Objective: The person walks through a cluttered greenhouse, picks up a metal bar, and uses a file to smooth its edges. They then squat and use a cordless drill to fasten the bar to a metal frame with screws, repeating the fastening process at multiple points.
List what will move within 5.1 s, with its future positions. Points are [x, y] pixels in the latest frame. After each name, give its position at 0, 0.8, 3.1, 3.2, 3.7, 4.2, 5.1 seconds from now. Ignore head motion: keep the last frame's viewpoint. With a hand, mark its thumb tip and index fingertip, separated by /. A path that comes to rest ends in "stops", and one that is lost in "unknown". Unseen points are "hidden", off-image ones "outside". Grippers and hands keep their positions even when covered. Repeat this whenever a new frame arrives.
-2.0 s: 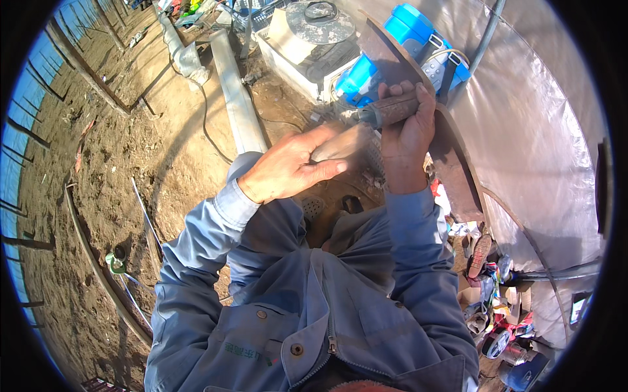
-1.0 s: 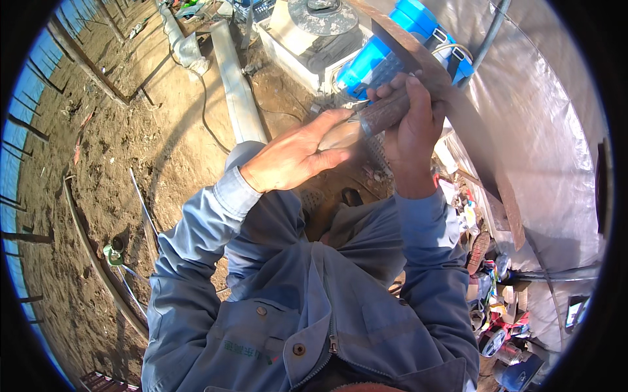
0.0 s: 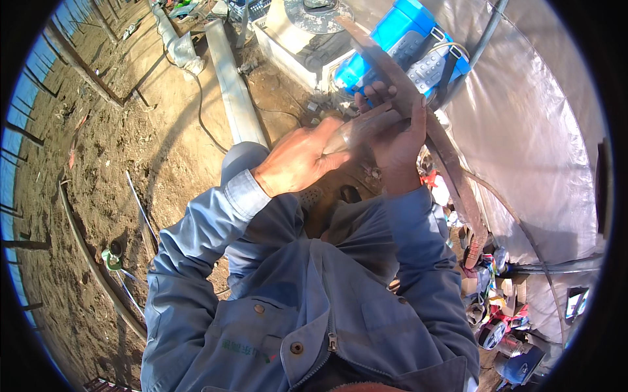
long wooden-handled hoe with rusty blade: [392, 116] [340, 152] outside outside hidden hidden hidden
left hand: [345, 158]/[338, 130] [254, 204]/[247, 198] [393, 37]/[383, 20] [386, 36]/[369, 15] [222, 331]/[212, 336] [327, 347]/[321, 345] [299, 340]/[296, 340]
right hand: [414, 93]/[399, 93] [340, 138]/[350, 143] unknown

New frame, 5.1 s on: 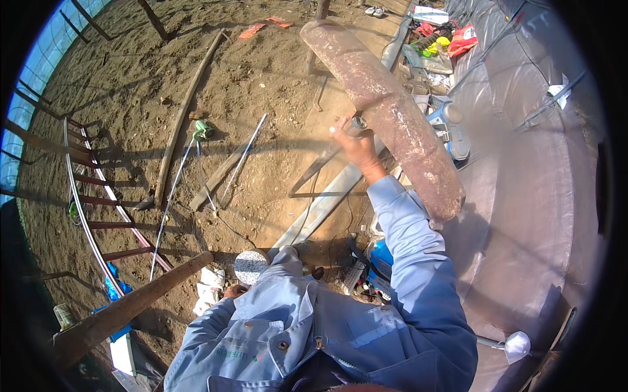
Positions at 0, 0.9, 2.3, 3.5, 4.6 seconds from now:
long wooden-handled hoe with rusty blade: [361, 120] [375, 126] [283, 181] [279, 211] [270, 180]
left hand: [249, 291]/[245, 288] [241, 254]/[231, 243] [264, 186]/[273, 190] [268, 264]/[265, 265] [223, 309]/[215, 307]
right hand: [334, 130]/[339, 127] [460, 47]/[445, 48] [320, 257]/[315, 260] [322, 283]/[321, 283] [253, 199]/[257, 206]

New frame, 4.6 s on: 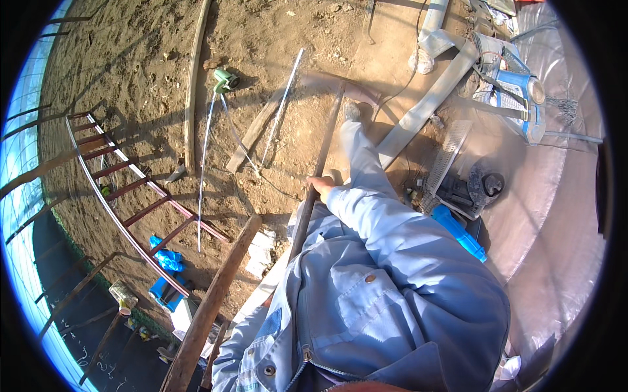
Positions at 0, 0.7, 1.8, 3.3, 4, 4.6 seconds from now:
long wooden-handled hoe with rusty blade: [324, 152] [331, 137] [347, 94] [495, 36] [467, 193] [359, 183]
left hand: [287, 303]/[277, 298] [297, 316]/[283, 312] [264, 303]/[248, 292] [268, 193]/[264, 191] [338, 172]/[334, 154] [282, 192]/[275, 182]
right hand: [306, 178]/[311, 183] [310, 183]/[313, 186] [298, 171]/[297, 175] [457, 26]/[462, 37] [465, 179]/[456, 179] [345, 221]/[347, 219]

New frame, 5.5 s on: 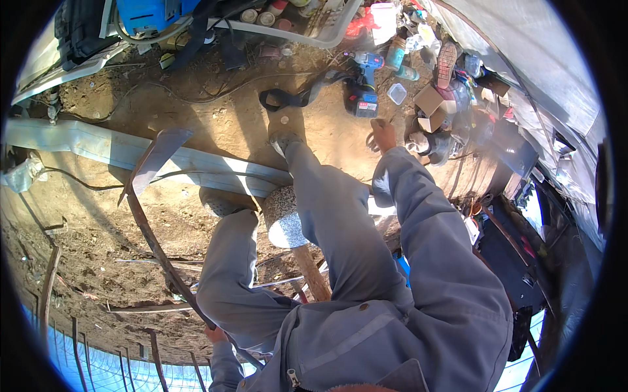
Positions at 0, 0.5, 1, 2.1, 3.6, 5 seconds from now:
long wooden-handled hoe with rusty blade: [145, 225] [156, 204] [141, 190] [162, 151] [169, 175] [169, 175]
blue cordless drill: [365, 80] [365, 80] [365, 80] [365, 80] [363, 73] [232, 182]
left hand: [216, 318]/[213, 321] [193, 267]/[187, 271] [186, 251]/[182, 257] [205, 198]/[201, 200] [206, 156]/[207, 154] [183, 172]/[185, 161]
right hand: [371, 121]/[373, 122] [348, 63]/[352, 61] [360, 63]/[363, 60] [230, 152]/[229, 150] [357, 81]/[358, 72] [235, 155]/[226, 145]

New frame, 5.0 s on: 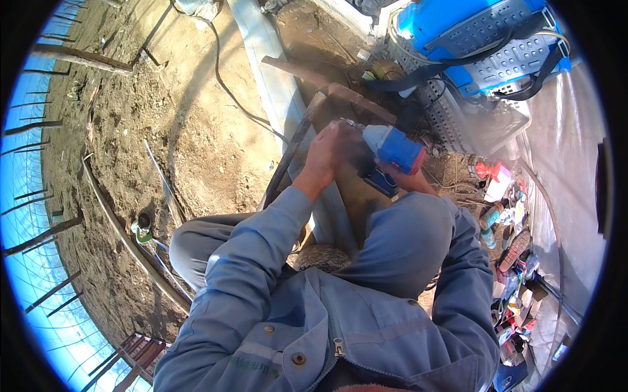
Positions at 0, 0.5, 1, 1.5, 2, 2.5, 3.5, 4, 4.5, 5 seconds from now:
long wooden-handled hoe with rusty blade: [302, 127] [300, 129] [276, 90] [282, 118] [283, 120] [281, 121] [280, 126] stops
blue cordless drill: [389, 157] [377, 151] [372, 105] [364, 127] [356, 142] [354, 143] [359, 136] [358, 135] stops
left hand: [334, 128]/[339, 127] [284, 185]/[272, 183] [247, 158]/[239, 159] [240, 177]/[235, 172] stops
right hand: [378, 163]/[379, 149] [363, 159]/[366, 158] [347, 114]/[349, 113] [351, 125]/[354, 125] [346, 135]/[350, 134] stops

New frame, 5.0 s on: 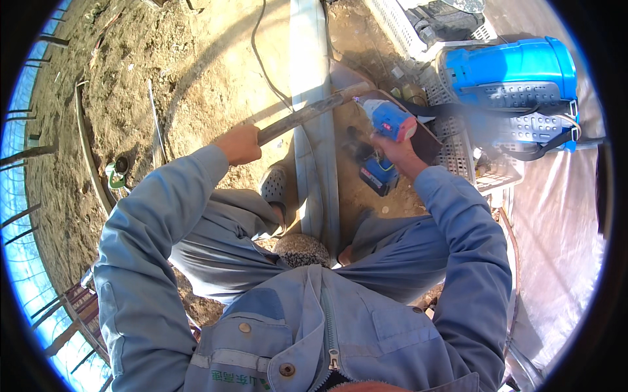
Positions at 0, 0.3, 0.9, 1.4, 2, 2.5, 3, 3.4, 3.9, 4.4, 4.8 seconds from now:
long wooden-handled hoe with rusty blade: [312, 111] [311, 108] [312, 109] [313, 109] [317, 109] [325, 101] [311, 108] [302, 106] [299, 118] [335, 121] [335, 121]
blue cordless drill: [385, 138] [383, 136] [381, 138] [382, 138] [388, 163] [425, 195] [431, 235] [437, 227] stops
left hand: [253, 149]/[252, 144] [252, 148]/[252, 144] [253, 147]/[254, 141] [254, 146]/[255, 140] [256, 148]/[257, 143] [268, 151]/[259, 142] [271, 158]/[264, 153] [259, 162]/[253, 153] [261, 170]/[256, 152] [331, 145]/[324, 137] [406, 187]/[405, 183]
right hand: [373, 135]/[374, 137] [371, 132]/[374, 133] [372, 132]/[375, 130] [372, 132]/[375, 129] [382, 163]/[383, 159] [408, 207]/[409, 195] [396, 222]/[395, 222] [409, 229]/[412, 228] [467, 202]/[467, 204] [477, 199]/[476, 204] [425, 191]/[418, 197]

